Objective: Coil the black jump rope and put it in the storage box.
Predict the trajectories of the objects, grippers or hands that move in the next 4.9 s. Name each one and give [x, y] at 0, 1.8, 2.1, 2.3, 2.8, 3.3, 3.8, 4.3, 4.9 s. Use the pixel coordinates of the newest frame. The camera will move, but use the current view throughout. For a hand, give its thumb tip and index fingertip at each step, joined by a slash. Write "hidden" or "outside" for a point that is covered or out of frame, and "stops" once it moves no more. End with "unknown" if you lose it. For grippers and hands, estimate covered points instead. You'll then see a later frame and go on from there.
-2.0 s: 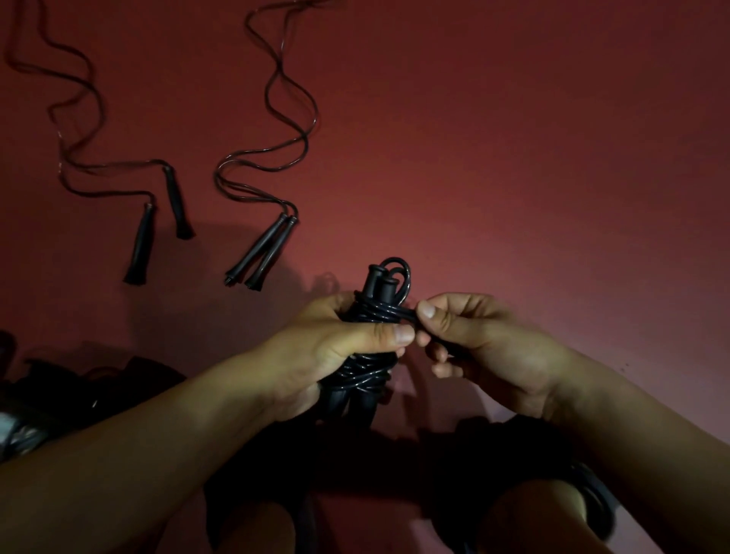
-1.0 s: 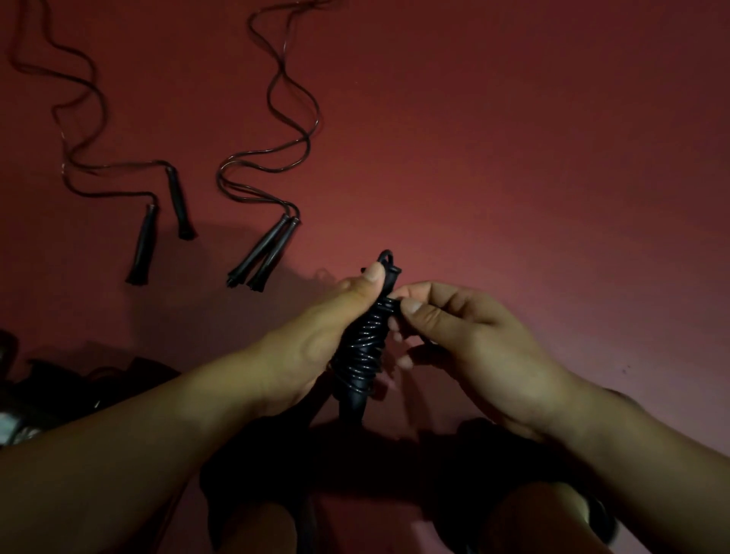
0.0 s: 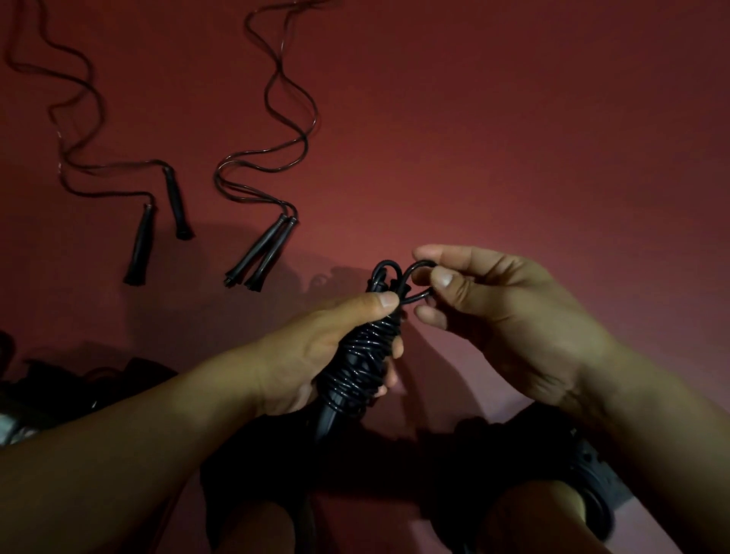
coiled black jump rope: [362, 354] [364, 366] [368, 364] [378, 355] [343, 342] [130, 392] outside outside hidden
right hand: [432, 283]/[409, 257] [417, 287]/[411, 292] [422, 272]/[419, 293] [454, 248]/[443, 300] [411, 258]/[406, 262] [225, 273]/[225, 274] [56, 368]/[41, 381] [64, 377]/[40, 398] [193, 278]/[189, 289]

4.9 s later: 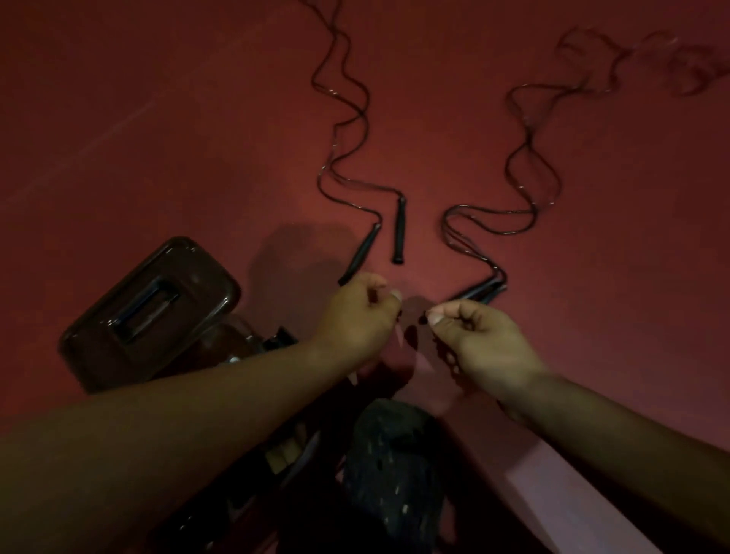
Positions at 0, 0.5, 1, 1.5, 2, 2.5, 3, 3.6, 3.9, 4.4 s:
black jump rope: [470, 297] [487, 313] [672, 464] [692, 429] [652, 438] [632, 414] [560, 336] [705, 514] [682, 502] [628, 434]
left hand: [398, 291]/[387, 280] [472, 342]/[463, 323] [639, 463]/[675, 475] [685, 389]/[672, 397] [660, 414]/[685, 432] [638, 387]/[653, 404] [555, 314]/[563, 328] [689, 509]/[684, 528] [686, 511]/[655, 512] [618, 444]/[621, 456]
right hand: [431, 315]/[426, 324] [594, 346]/[589, 354] outside/[695, 474] outside/[721, 512] [677, 472]/[643, 498] [727, 463]/[678, 526] outside/[716, 541] outside/[724, 513] outside/[693, 504] [708, 496]/[683, 534]

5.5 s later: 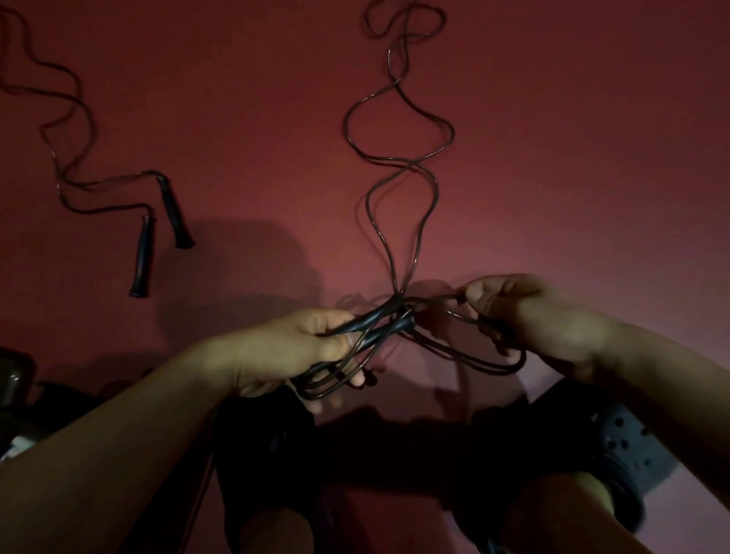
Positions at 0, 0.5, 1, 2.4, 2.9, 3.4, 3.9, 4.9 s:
black jump rope: [365, 334] [363, 327] [368, 327] [401, 335] [372, 300] [355, 293] [345, 290] [354, 302]
left hand: [357, 340]/[375, 345] [367, 330]/[374, 338] [374, 329]/[383, 336] [403, 344]/[404, 340] [375, 306]/[380, 313] [363, 293]/[369, 295] [350, 292]/[349, 295] [357, 316]/[359, 285]
right hand: [465, 292]/[451, 317] [461, 289]/[457, 326] [413, 352]/[425, 373] [428, 282]/[445, 287] [420, 322]/[402, 326] [426, 326]/[423, 340] [400, 362]/[403, 366] [413, 301]/[401, 307]

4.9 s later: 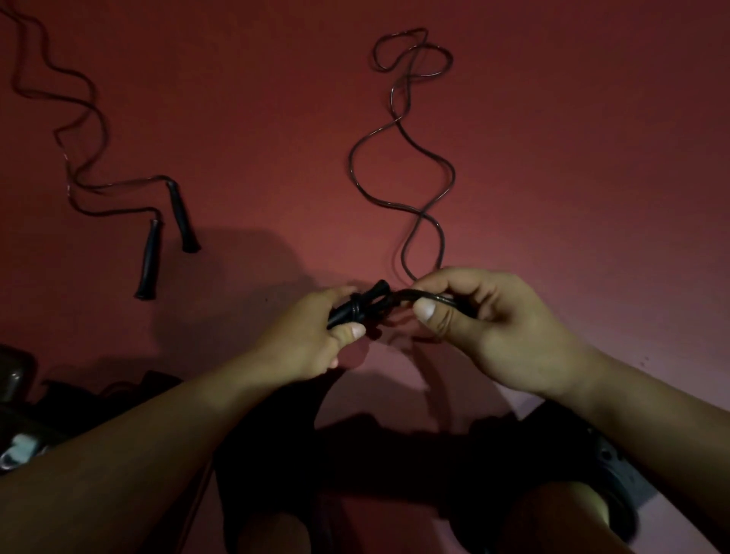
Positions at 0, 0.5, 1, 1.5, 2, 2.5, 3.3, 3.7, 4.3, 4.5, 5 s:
black jump rope: [359, 308] [436, 380] [407, 304] [359, 272] [330, 268] [329, 271] [415, 329] [449, 341] [442, 292] [399, 261] [372, 250]
left hand: [361, 322]/[364, 292] [424, 396]/[417, 393] [409, 319]/[408, 328] [359, 278]/[361, 291] [335, 274]/[340, 284] [332, 279]/[336, 288] [408, 341]/[405, 346] unknown
right hand: [418, 309]/[407, 314] [418, 276]/[413, 283] [412, 337]/[427, 364] [413, 329]/[421, 331] [430, 330]/[435, 329] [416, 340]/[422, 344] [426, 257]/[418, 257] [433, 268]/[436, 258] [422, 312]/[426, 324] [420, 303]/[414, 312] [415, 329]/[428, 344]

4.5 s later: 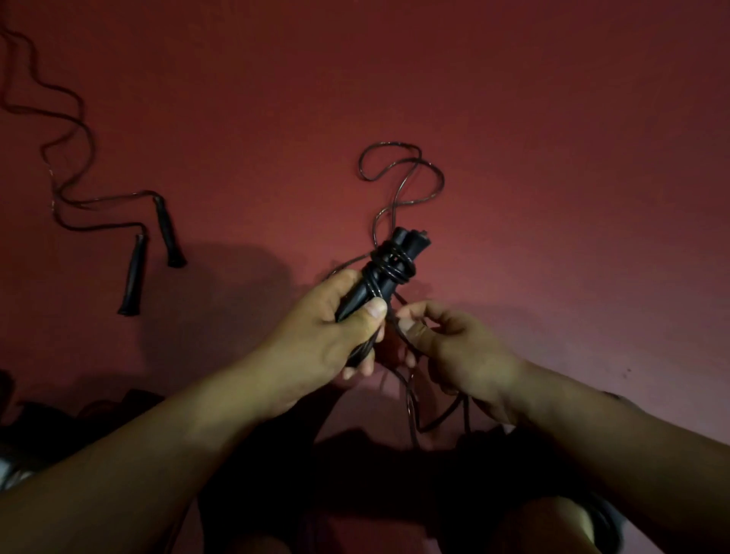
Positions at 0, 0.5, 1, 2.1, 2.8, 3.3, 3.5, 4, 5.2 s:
black jump rope: [382, 276] [356, 265] [356, 263] [379, 317] [414, 371] [426, 316] [404, 290] [363, 265] [330, 253]
left hand: [386, 300]/[385, 307] [356, 289]/[357, 297] [353, 288]/[358, 291] [366, 335]/[369, 318] [392, 389]/[380, 380] [412, 344]/[413, 343] [397, 320]/[400, 323] [363, 281]/[359, 279] [336, 264]/[347, 283]
right hand: [403, 318]/[398, 327] [398, 344]/[412, 359] [399, 341]/[387, 356] [401, 368]/[384, 357] [411, 325]/[428, 322] [414, 325]/[419, 345] [406, 320]/[394, 348] [409, 308]/[389, 326] [446, 327]/[452, 330]

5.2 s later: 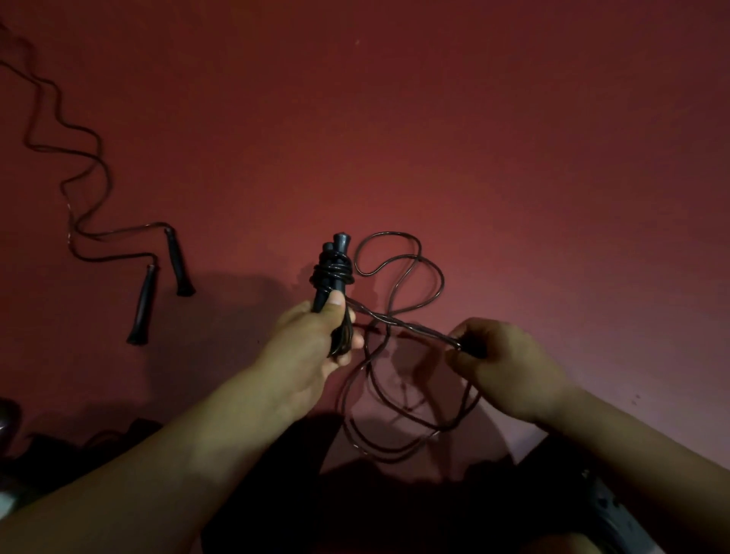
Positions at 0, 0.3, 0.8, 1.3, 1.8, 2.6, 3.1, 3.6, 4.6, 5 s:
black jump rope: [334, 283] [313, 282] [280, 274] [358, 301] [355, 298] [348, 315] [424, 381] [436, 339] [359, 306] [358, 311]
left hand: [340, 294]/[351, 313] [321, 290]/[332, 305] [288, 283]/[299, 298] [361, 317]/[370, 339] [355, 308]/[364, 328] [341, 333]/[334, 335] [411, 395]/[408, 388] [412, 363]/[410, 360] [356, 322]/[347, 325] [354, 331]/[340, 332]
right hand: [450, 355]/[455, 358] [472, 346]/[470, 339] [485, 335]/[479, 331] [472, 303]/[462, 279] [417, 339]/[435, 367] [406, 367]/[394, 368] [425, 300]/[413, 302] [437, 341]/[433, 342] [385, 384]/[386, 393] [399, 370]/[411, 377]

